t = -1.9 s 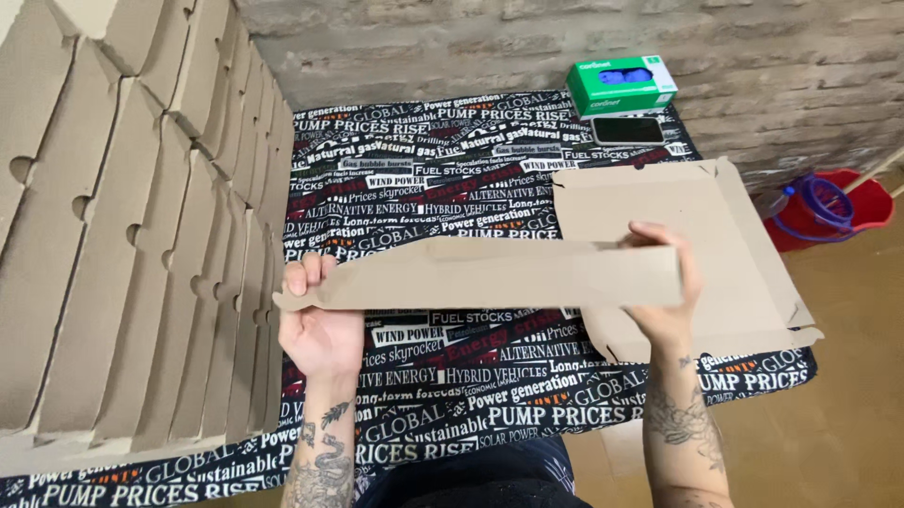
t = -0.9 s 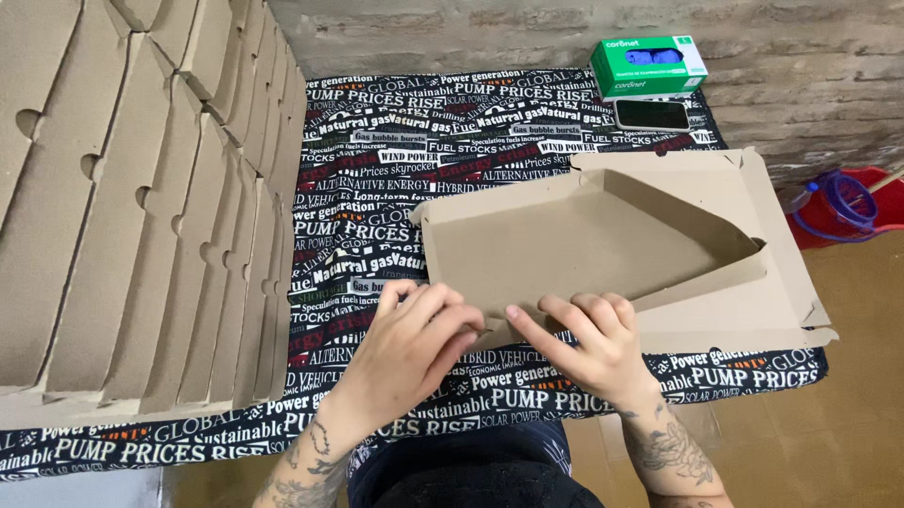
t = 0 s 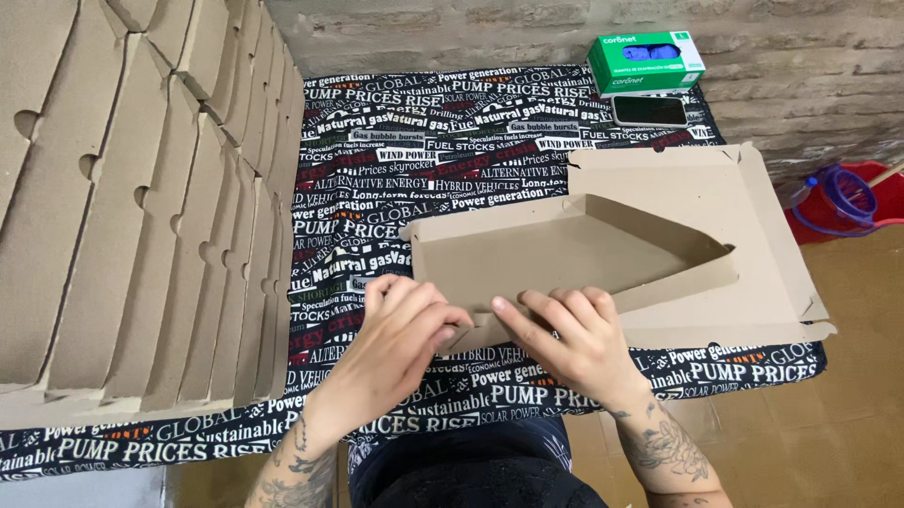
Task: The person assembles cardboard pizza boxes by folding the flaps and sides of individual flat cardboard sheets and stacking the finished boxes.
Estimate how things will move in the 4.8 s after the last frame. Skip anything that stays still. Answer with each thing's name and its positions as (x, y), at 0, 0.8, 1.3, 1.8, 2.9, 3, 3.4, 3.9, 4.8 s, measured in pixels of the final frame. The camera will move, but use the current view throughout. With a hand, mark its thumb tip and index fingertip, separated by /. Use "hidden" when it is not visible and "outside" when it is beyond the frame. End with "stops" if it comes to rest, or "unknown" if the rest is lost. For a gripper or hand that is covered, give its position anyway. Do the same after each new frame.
die-cut cardboard box sheet: (558, 261) (521, 270) (552, 261) (516, 231) (497, 253) (504, 256) (514, 261) (503, 263) (484, 261)
left hand: (445, 326)/(464, 326) (267, 278)/(240, 260) (488, 345)/(476, 344) (462, 336)/(467, 328) (376, 336)/(397, 319) (387, 351)/(404, 330) (407, 370)/(425, 346) (378, 347)/(403, 330) (382, 351)/(385, 346)
right hand: (511, 322)/(500, 300) (595, 340)/(644, 277) (517, 329)/(508, 318) (546, 280)/(549, 276) (588, 298)/(604, 282) (598, 314)/(619, 286) (592, 324)/(594, 306) (560, 352)/(561, 344) (545, 356)/(550, 344)

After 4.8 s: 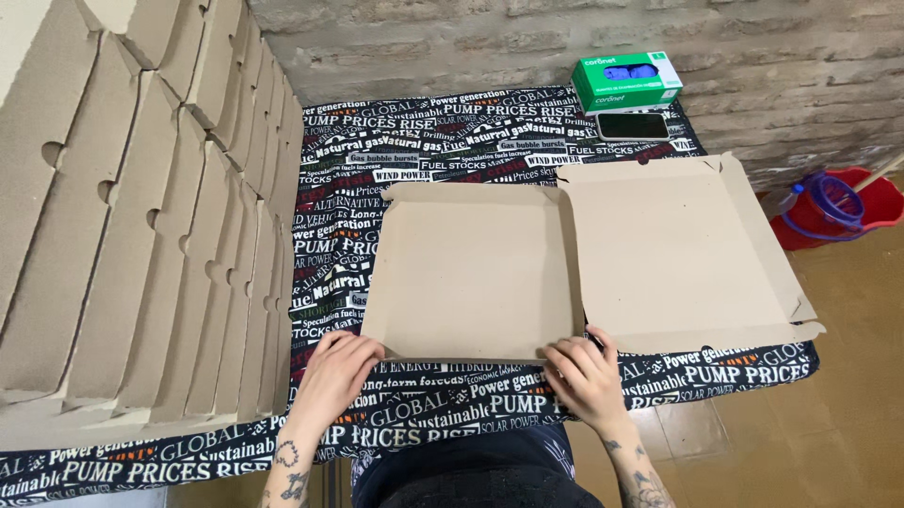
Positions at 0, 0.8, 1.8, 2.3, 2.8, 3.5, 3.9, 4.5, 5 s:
die-cut cardboard box sheet: (477, 272) (528, 270) (519, 271) (532, 271) (533, 269) (492, 266) (441, 245) (444, 250) (447, 253)
left hand: (381, 364)/(384, 359) (364, 320)/(348, 308) (460, 356)/(447, 335) (448, 351)/(459, 341) (443, 348)/(440, 344) (390, 327)/(397, 327) (338, 328)/(338, 332) (433, 316)/(447, 303) (424, 320)/(400, 288)
right hand: (540, 362)/(544, 351) (556, 332)/(566, 285) (471, 356)/(492, 317) (468, 360)/(483, 324) (470, 356)/(484, 327) (495, 337)/(492, 330) (518, 343)/(500, 331) (449, 343)/(447, 317) (488, 316)/(504, 286)

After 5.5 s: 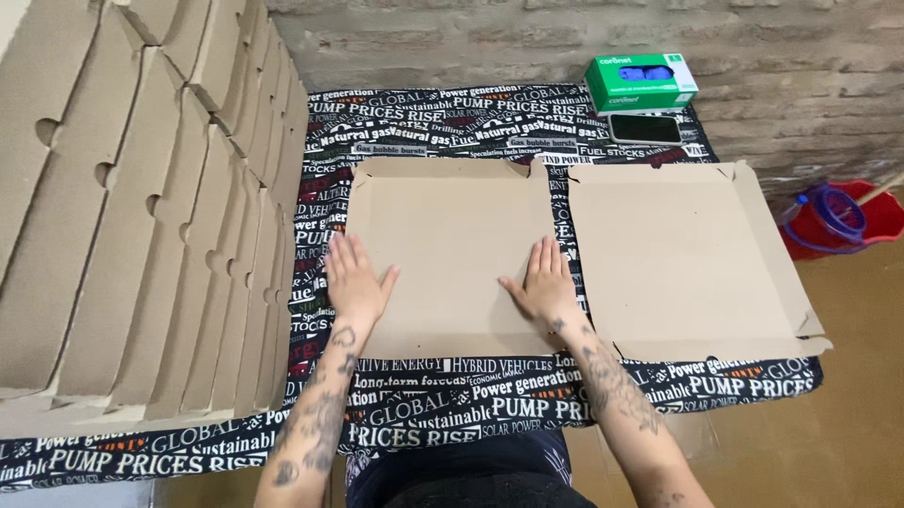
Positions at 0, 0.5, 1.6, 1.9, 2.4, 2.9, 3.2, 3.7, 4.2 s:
die-cut cardboard box sheet: (449, 251) (446, 245) (449, 250) (449, 244) (455, 244) (457, 242) (457, 244) (449, 247) (453, 164)
left hand: (400, 269)/(356, 237) (426, 205)/(419, 176) (408, 199)/(390, 169) (406, 223)/(382, 193) (450, 321)/(437, 282) (396, 334)/(372, 293) (377, 332)/(346, 293) (375, 315)/(339, 281) (371, 218)/(360, 203)
right hand: (497, 277)/(536, 245) (463, 199)/(472, 171) (493, 191)/(518, 165) (497, 210)/(512, 181) (454, 322)/(459, 287) (529, 329)/(545, 293) (536, 336)/(554, 301) (546, 302)/(539, 275) (547, 213)/(546, 182)

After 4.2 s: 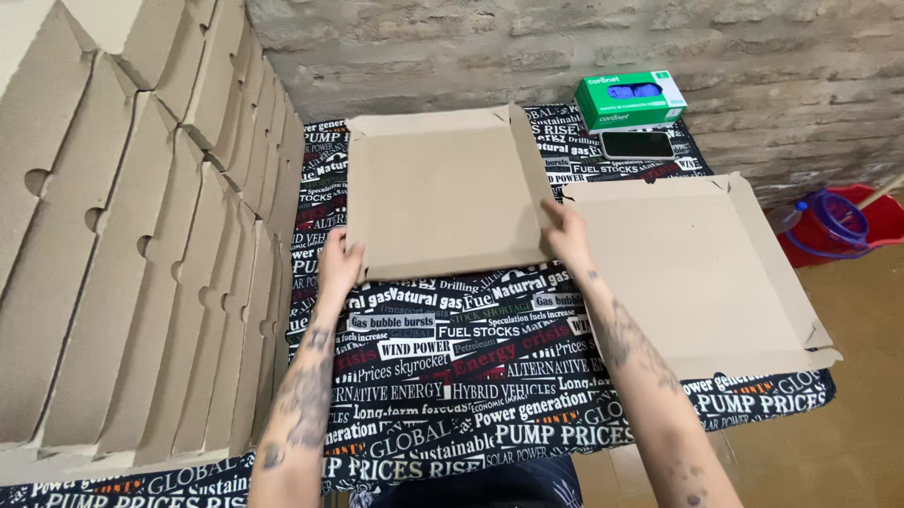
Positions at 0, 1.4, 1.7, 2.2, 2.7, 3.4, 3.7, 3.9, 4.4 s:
die-cut cardboard box sheet: (445, 190) (420, 118) stops
folded cardboard pizza box lid: (28, 92) (28, 92) outside outside outside (147, 173) (437, 120) (557, 154) (474, 326)
left hand: (367, 246)/(357, 231) (342, 365)/(342, 354) (328, 383)/(330, 372) (322, 388)/(325, 379) (325, 385)/(327, 374) (325, 382)/(330, 370) (327, 380)/(334, 369) (321, 376)/(329, 362) (370, 358)/(347, 334)
right hand: (543, 233)/(540, 202) outside outside outside (190, 338)/(48, 269) (241, 81)/(249, 83) (559, 68)/(549, 83) (690, 151)/(651, 167) (573, 330)/(570, 313)

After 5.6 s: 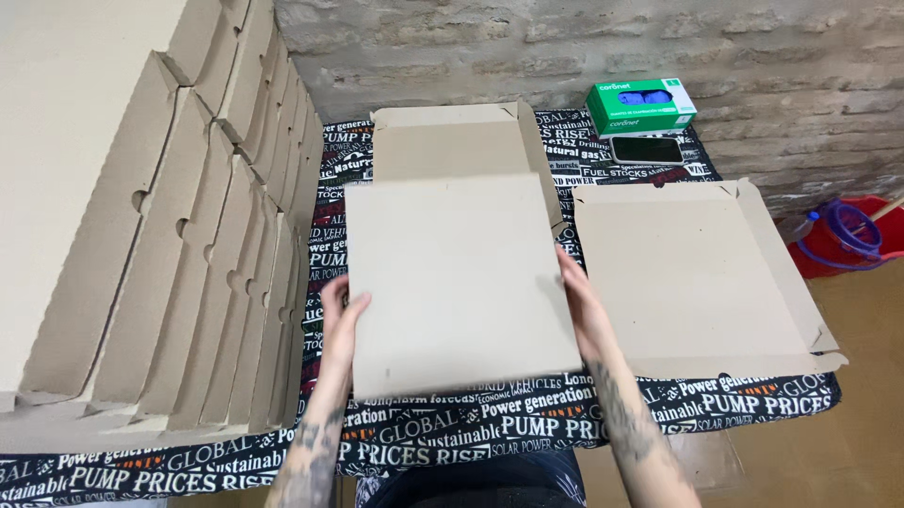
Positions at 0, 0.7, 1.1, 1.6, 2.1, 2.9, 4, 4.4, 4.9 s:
folded cardboard pizza box lid: (459, 279) (462, 202) (463, 201) (467, 196) (632, 124) (447, 382) (476, 357) (471, 362) (471, 366)
left hand: (371, 294)/(351, 276) (377, 250)/(373, 227) (367, 242)/(373, 230) (376, 243)/(373, 217) (461, 325)/(471, 297) (371, 225)/(416, 229) (387, 305)/(382, 281) (381, 291)/(382, 270) (383, 274)/(384, 259)
right hand: (561, 270)/(553, 243) (548, 239)/(549, 219) (553, 236)/(546, 221) (584, 229)/(558, 225) (661, 262)/(661, 229) (583, 360)/(573, 353) (407, 265)/(389, 255) (406, 251)/(391, 249) (406, 247)/(392, 247)

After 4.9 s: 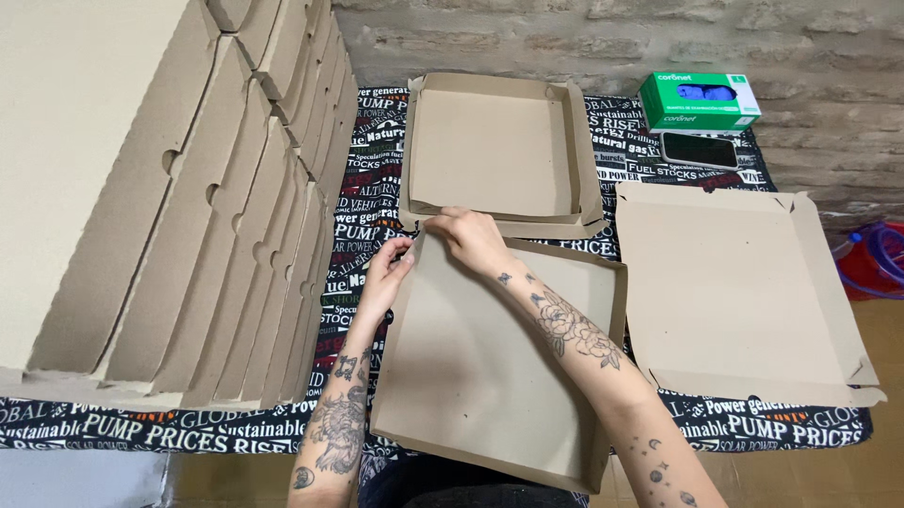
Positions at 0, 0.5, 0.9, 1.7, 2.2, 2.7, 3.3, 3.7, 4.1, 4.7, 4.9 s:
folded cardboard pizza box lid: (494, 360) (493, 359) (494, 365) (492, 368) (491, 370) (490, 372) (492, 374) (493, 373) (488, 369) (533, 306) (545, 300)
left hand: (411, 254)/(413, 238) (410, 248)/(413, 239) (411, 252)/(411, 249) (405, 261)/(407, 261) (409, 266)/(405, 264) (406, 270)/(398, 269) (404, 271)/(406, 270) (407, 270)/(403, 262) (391, 252)/(401, 249) (369, 273)/(334, 253) (406, 285)/(381, 245)
right hand: (441, 230)/(426, 228) (425, 242)/(414, 231) (417, 249)/(418, 245) (414, 259)/(415, 249) (416, 262)/(414, 243) (415, 268)/(410, 252) (408, 255)/(413, 254) (416, 244)/(420, 241) (441, 229)/(445, 216) (648, 248)/(641, 228) (653, 228)/(641, 199)

